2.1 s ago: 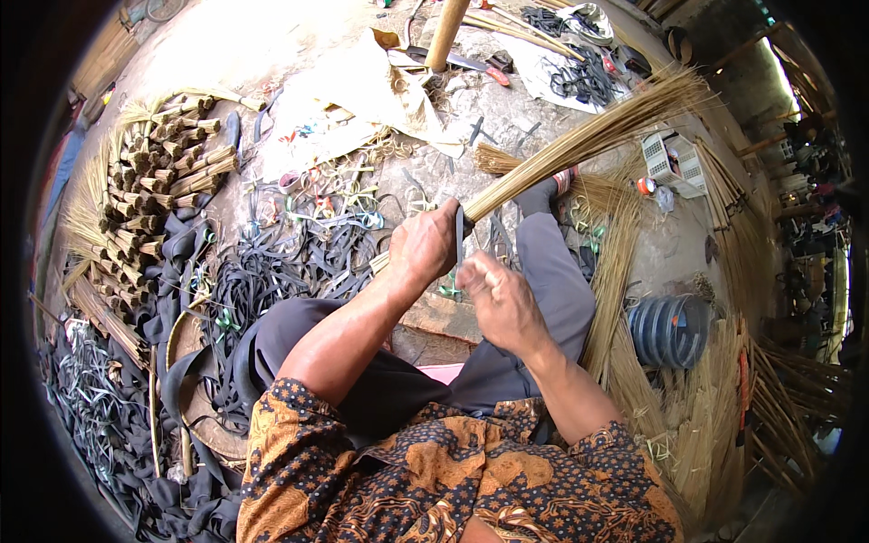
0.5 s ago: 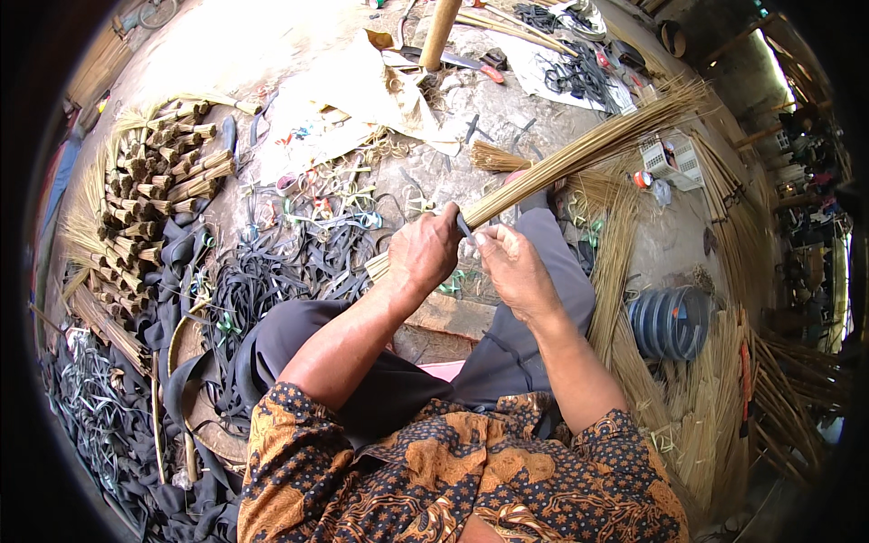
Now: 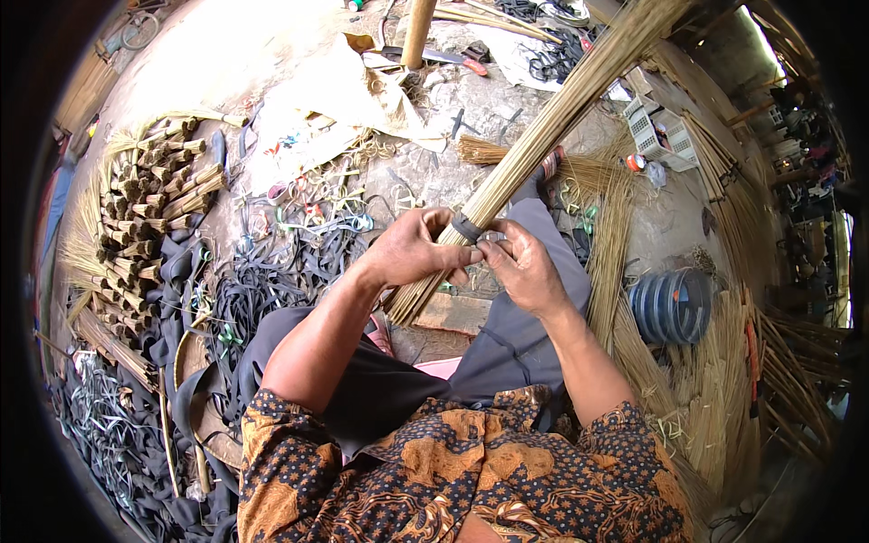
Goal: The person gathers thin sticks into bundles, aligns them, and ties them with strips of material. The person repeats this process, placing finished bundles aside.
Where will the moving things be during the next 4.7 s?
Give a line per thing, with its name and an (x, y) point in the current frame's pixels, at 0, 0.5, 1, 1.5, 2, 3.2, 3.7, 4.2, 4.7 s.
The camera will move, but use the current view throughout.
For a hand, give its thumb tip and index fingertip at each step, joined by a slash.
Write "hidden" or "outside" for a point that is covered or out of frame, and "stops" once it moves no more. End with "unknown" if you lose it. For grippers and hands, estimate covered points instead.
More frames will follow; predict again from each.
bundle of thin sticks: (536, 143) (558, 161) (535, 159) (590, 188) (569, 179) (480, 96) (435, 96) (429, 125) (441, 129)
black rubber strip: (466, 228) (466, 233) (455, 211) (490, 262) (469, 235) (443, 189) (463, 226) (486, 271) (524, 268)
left hand: (477, 256)/(473, 246) (467, 256)/(458, 240) (459, 227)/(429, 219) (492, 265)/(495, 284) (478, 254)/(458, 236) (456, 193)/(453, 199) (491, 193)/(470, 162) (486, 162)/(485, 177) (492, 143)/(475, 180)
right hand: (482, 247)/(473, 235) (479, 247)/(470, 231) (487, 246)/(483, 259) (500, 246)/(492, 244) (490, 222)/(485, 207) (469, 197)/(478, 185) (441, 263)/(452, 242) (465, 332)/(473, 327) (543, 269)/(536, 252)

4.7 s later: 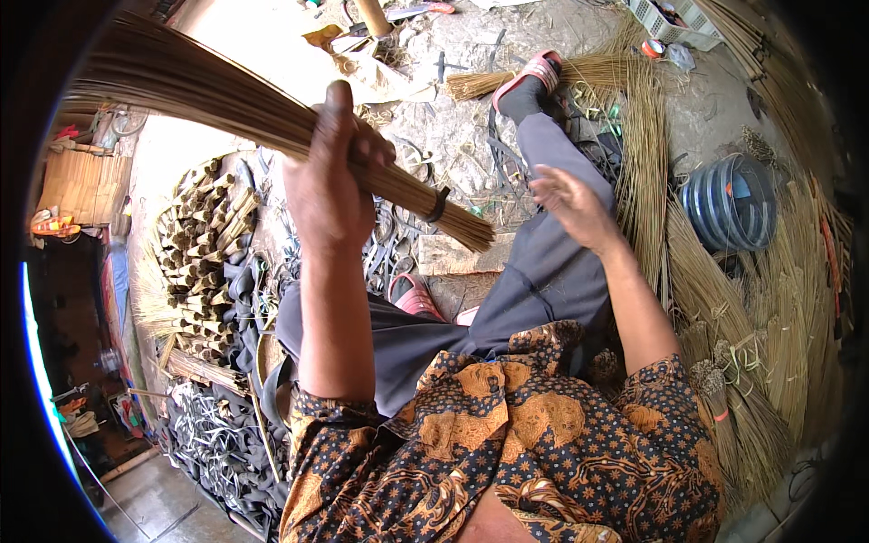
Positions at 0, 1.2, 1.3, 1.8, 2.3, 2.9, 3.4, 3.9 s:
bundle of thin sticks: (278, 125) (361, 141) (356, 139) (361, 145) (346, 158) (109, 199) hidden hidden
black rubber strip: (439, 205) hidden hidden hidden (387, 184) (121, 195) hidden hidden
left hand: (332, 105)/(347, 141) (458, 221)/(451, 239) (451, 210)/(444, 224) (411, 179)/(436, 173) (417, 179)/(427, 186) (108, 211)/(129, 210) (244, 169)/(257, 163) (290, 178)/(297, 177)
right hand: (537, 190)/(537, 171) (585, 193)/(578, 191) (566, 193)/(567, 186) (471, 255)/(465, 247) (543, 203)/(536, 209) (549, 205)/(541, 208) (604, 202)/(599, 198) (635, 248)/(674, 253)

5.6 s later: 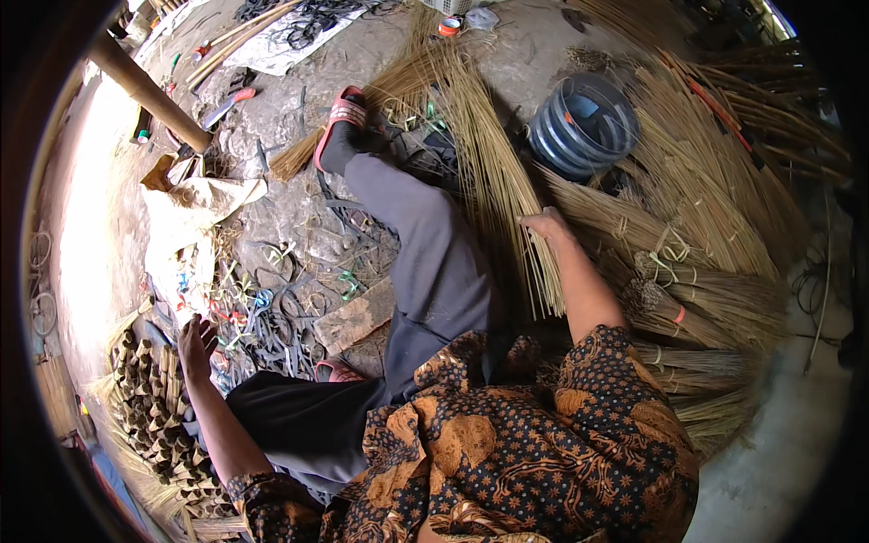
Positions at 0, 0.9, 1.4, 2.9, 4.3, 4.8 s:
bundle of thin sticks: (505, 176) (502, 178) (517, 179) (383, 93) (289, 202) (253, 212)
left hand: (192, 317)/(198, 314) (437, 202)/(440, 202) (509, 276)/(518, 242) (458, 149)/(446, 143) (340, 283)/(337, 272) (295, 263)/(288, 253)
right hand: (524, 220)/(541, 211) (507, 234)/(522, 230) (527, 232)/(530, 233) (421, 237)/(423, 191) (283, 298)/(280, 290) (238, 285)/(239, 278)

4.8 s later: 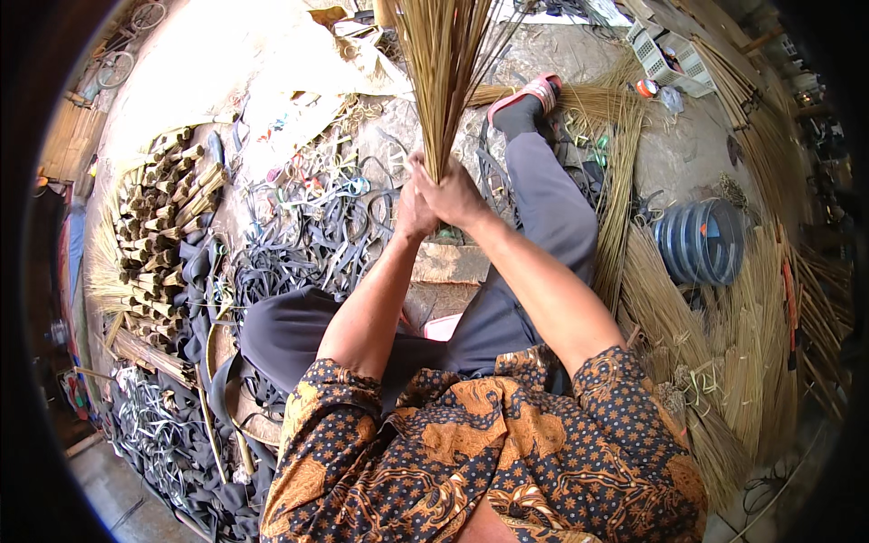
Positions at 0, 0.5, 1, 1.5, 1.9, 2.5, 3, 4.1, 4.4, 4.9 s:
bundle of thin sticks: (440, 109) (485, 73) (517, 84) (532, 90) (527, 91) (491, 92) (320, 104) (290, 108) (282, 107) (287, 114)
left hand: (451, 178)/(447, 165) (474, 203)/(459, 205) (516, 231)/(496, 215) (515, 242)/(505, 239) (497, 249)/(490, 250) (463, 203)/(451, 196) (346, 141)/(330, 151) (324, 149)/(309, 164) stops
right hand: (404, 154)/(403, 150) (455, 26)/(438, 39) (476, 98)/(464, 97) (489, 129)/(477, 123) (475, 146)/(466, 140) (470, 105)/(443, 117) (465, 208)/(470, 213) (485, 222)/(491, 225) (488, 183)/(493, 184) (484, 141)/(485, 144)

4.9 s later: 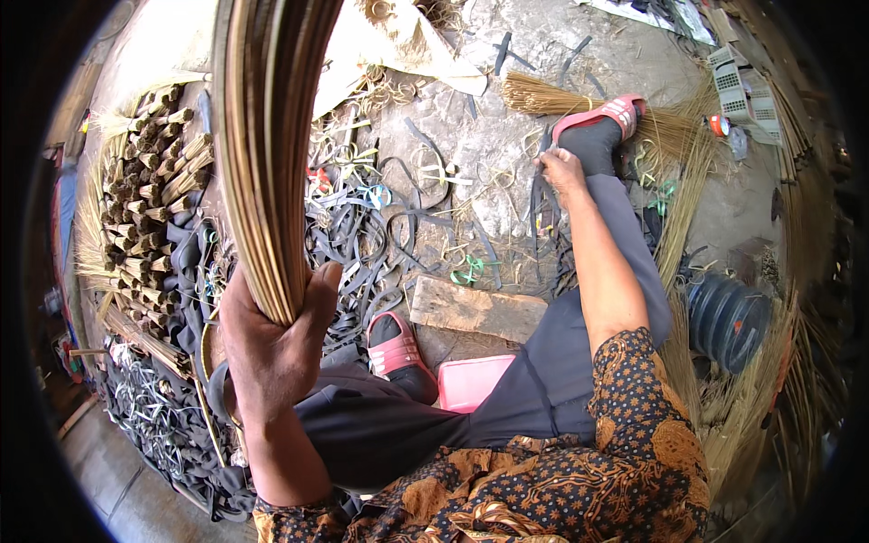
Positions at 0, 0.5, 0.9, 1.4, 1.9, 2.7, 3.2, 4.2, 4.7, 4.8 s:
bundle of thin sticks: (265, 183) (385, 119) (562, 159) (553, 171) (639, 186) (646, 195) (573, 191) (609, 154) (659, 163) (630, 165)
black rubber strip: (536, 190) (497, 244) (380, 357) (385, 353) (459, 395) (416, 334) (422, 323) (451, 401) (460, 367) (457, 359)
left hand: (333, 267)/(305, 286) (351, 263)/(318, 256) (403, 265)/(338, 198) (410, 274)/(387, 263) (471, 347)/(447, 311) (477, 313)/(457, 284) (458, 271)/(438, 253) (477, 343)/(465, 305) (474, 311)/(431, 281) (471, 301)/(424, 268)
right hand: (539, 155)/(539, 159) (508, 222)/(498, 214) (416, 287)/(423, 293) (426, 320)/(421, 322) (542, 369)/(548, 359) (491, 332)/(504, 297) (460, 304)/(462, 299) (488, 358)/(472, 302) (508, 336)/(490, 314) (507, 337)/(497, 334)

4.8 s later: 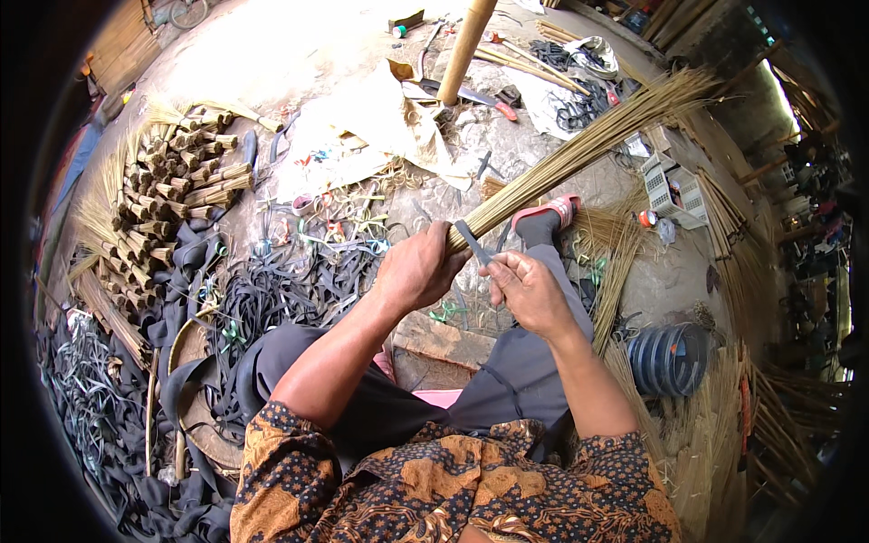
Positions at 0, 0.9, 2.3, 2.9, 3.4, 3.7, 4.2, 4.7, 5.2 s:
bundle of thin sticks: (543, 178) (577, 199) (495, 134) (521, 150) (469, 151) (451, 134) (463, 180) (442, 207) (456, 195)
black rubber strip: (470, 239) (480, 265) (454, 214) (481, 222) (485, 295) (491, 305) (500, 322) hidden hidden
left hand: (467, 253)/(440, 239) (488, 280)/(464, 276) (461, 217)/(462, 220) (483, 229)/(485, 228) (510, 205)/(495, 231) (524, 214)/(499, 215) (530, 207)/(506, 209) (487, 274)/(476, 291) (457, 320)/(443, 306)
right hand: (489, 263)/(481, 274) (518, 282)/(515, 277) (468, 237)/(482, 228) (500, 244)/(514, 227) (452, 347)/(460, 345) (461, 301)/(479, 287) (465, 350)/(469, 348) (564, 313)/(557, 307) (550, 323)/(549, 326)

